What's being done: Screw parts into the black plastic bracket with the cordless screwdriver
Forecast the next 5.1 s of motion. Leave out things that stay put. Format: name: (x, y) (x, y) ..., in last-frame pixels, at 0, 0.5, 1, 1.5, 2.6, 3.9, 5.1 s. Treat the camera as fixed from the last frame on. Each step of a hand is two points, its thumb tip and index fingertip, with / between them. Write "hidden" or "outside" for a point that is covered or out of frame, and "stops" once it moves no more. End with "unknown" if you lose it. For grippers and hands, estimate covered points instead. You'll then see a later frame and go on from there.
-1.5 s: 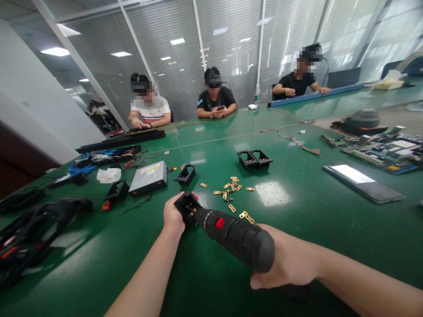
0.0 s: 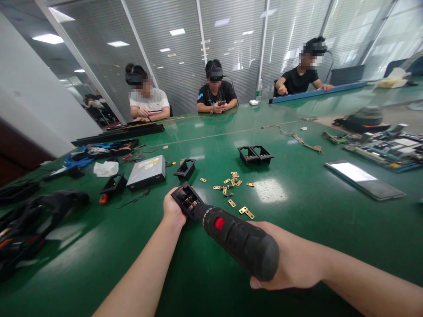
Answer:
black cordless screwdriver: (241, 241) (239, 238) (242, 235) (263, 213) (249, 226) (249, 226) (256, 218)
black plastic bracket with brass terminals: (187, 200) (187, 199) (187, 199) (176, 195) (182, 198) stops
left hand: (181, 188)/(185, 187) (181, 188)/(185, 188) (181, 188)/(184, 187) (165, 187)/(168, 184) (173, 186)/(180, 183) (175, 185)/(183, 183) (171, 186)/(173, 184)
right hand: (260, 298)/(245, 259) (261, 294)/(242, 253) (261, 290)/(251, 258) (265, 264)/(237, 222) (262, 281)/(227, 232) (261, 280)/(231, 238) (267, 274)/(239, 237)

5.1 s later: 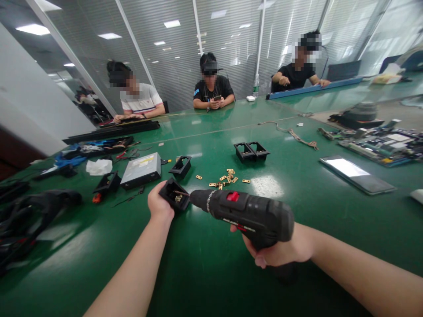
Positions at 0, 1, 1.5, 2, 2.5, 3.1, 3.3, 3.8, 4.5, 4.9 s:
black cordless screwdriver: (250, 216) (239, 238) (266, 182) (285, 166) (281, 169) (276, 174) (275, 177) (257, 216) (248, 221) (243, 221)
black plastic bracket with brass terminals: (175, 195) (161, 192) (169, 193) (175, 206) (180, 203) (185, 203) (178, 198) (176, 192) stops
small brass nut: hidden (176, 237) (197, 202) (197, 202) (197, 202) (197, 202) (197, 202) hidden hidden hidden
left hand: (165, 184)/(167, 183) (149, 187)/(153, 183) (161, 185)/(163, 182) (179, 189)/(183, 190) (180, 186)/(185, 187) (183, 182)/(189, 186) (174, 181)/(180, 183) (166, 181)/(172, 179) stops
right hand: (260, 271)/(232, 234) (277, 298)/(226, 250) (256, 208)/(249, 190) (268, 181)/(268, 163) (265, 184)/(265, 167) (261, 192)/(258, 173) (261, 195)/(255, 177) (255, 257)/(237, 228) (252, 263)/(253, 251) (250, 263)/(255, 251)

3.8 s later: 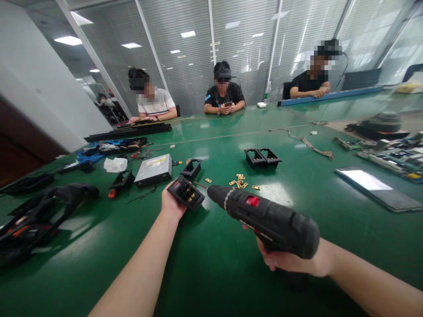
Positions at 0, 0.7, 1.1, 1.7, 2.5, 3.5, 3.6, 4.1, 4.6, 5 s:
black cordless screwdriver: (270, 223) (261, 228) (256, 227) (254, 224) (250, 225) (248, 229) (248, 230) (248, 229) (248, 227) (249, 223)
black plastic bracket with brass terminals: (186, 193) (187, 192) (188, 192) (189, 194) (195, 199) stops
left hand: (178, 181)/(184, 180) (179, 179)/(185, 179) (180, 179)/(186, 179) (183, 179)/(189, 179) (190, 183)/(197, 185) stops
right hand: (268, 265)/(249, 233) (264, 270)/(265, 258) (263, 271)/(268, 259) (260, 269)/(260, 256) (256, 269)/(253, 257) (257, 280)/(256, 253) (256, 280)/(256, 253) (257, 278)/(259, 256) (257, 279)/(262, 263) (260, 278)/(242, 249)

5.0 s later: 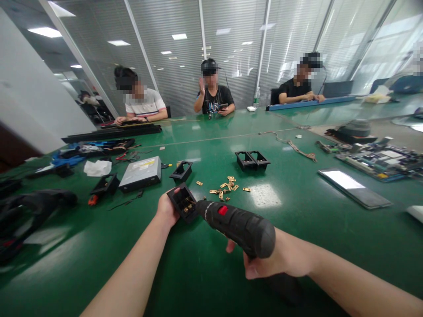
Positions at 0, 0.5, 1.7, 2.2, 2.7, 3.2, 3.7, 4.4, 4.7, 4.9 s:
right hand: (250, 284)/(232, 254) (251, 280)/(237, 253) (248, 286)/(234, 261) (248, 284)/(235, 259) (248, 283)/(232, 255) (249, 280)/(233, 250) (248, 287)/(237, 260) (253, 286)/(250, 264) (252, 287)/(251, 268) (252, 288)/(252, 269)

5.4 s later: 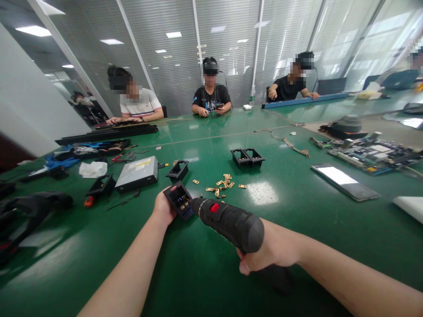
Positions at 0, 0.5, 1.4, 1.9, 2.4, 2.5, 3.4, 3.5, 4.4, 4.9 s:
right hand: (245, 277)/(246, 264) (247, 278)/(243, 261) (247, 277)/(245, 263) (248, 278)/(247, 262) (245, 282)/(244, 259) (244, 280)/(243, 257) (243, 280)/(242, 259) (244, 279)/(243, 260) (243, 277)/(228, 246) (242, 283)/(229, 244)

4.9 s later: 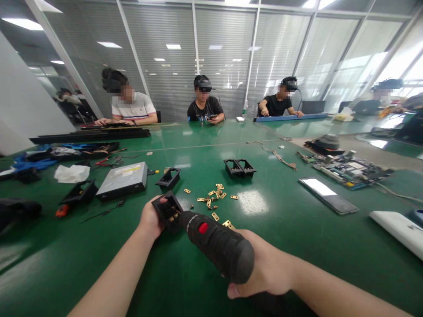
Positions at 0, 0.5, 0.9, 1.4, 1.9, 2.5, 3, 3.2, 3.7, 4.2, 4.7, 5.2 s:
black cordless screwdriver: (220, 247) (221, 249) (222, 246) (223, 247) (220, 249) (220, 249) (221, 249) (221, 251) (221, 251) (224, 241) (228, 231) (225, 237)
right hand: (234, 308)/(221, 262) (231, 306)/(219, 261) (232, 304)/(217, 258) (233, 307)/(221, 263) (234, 307)/(221, 262) (232, 308)/(224, 265) (233, 306)/(222, 263) (234, 309)/(224, 266) (228, 301)/(222, 266) unknown

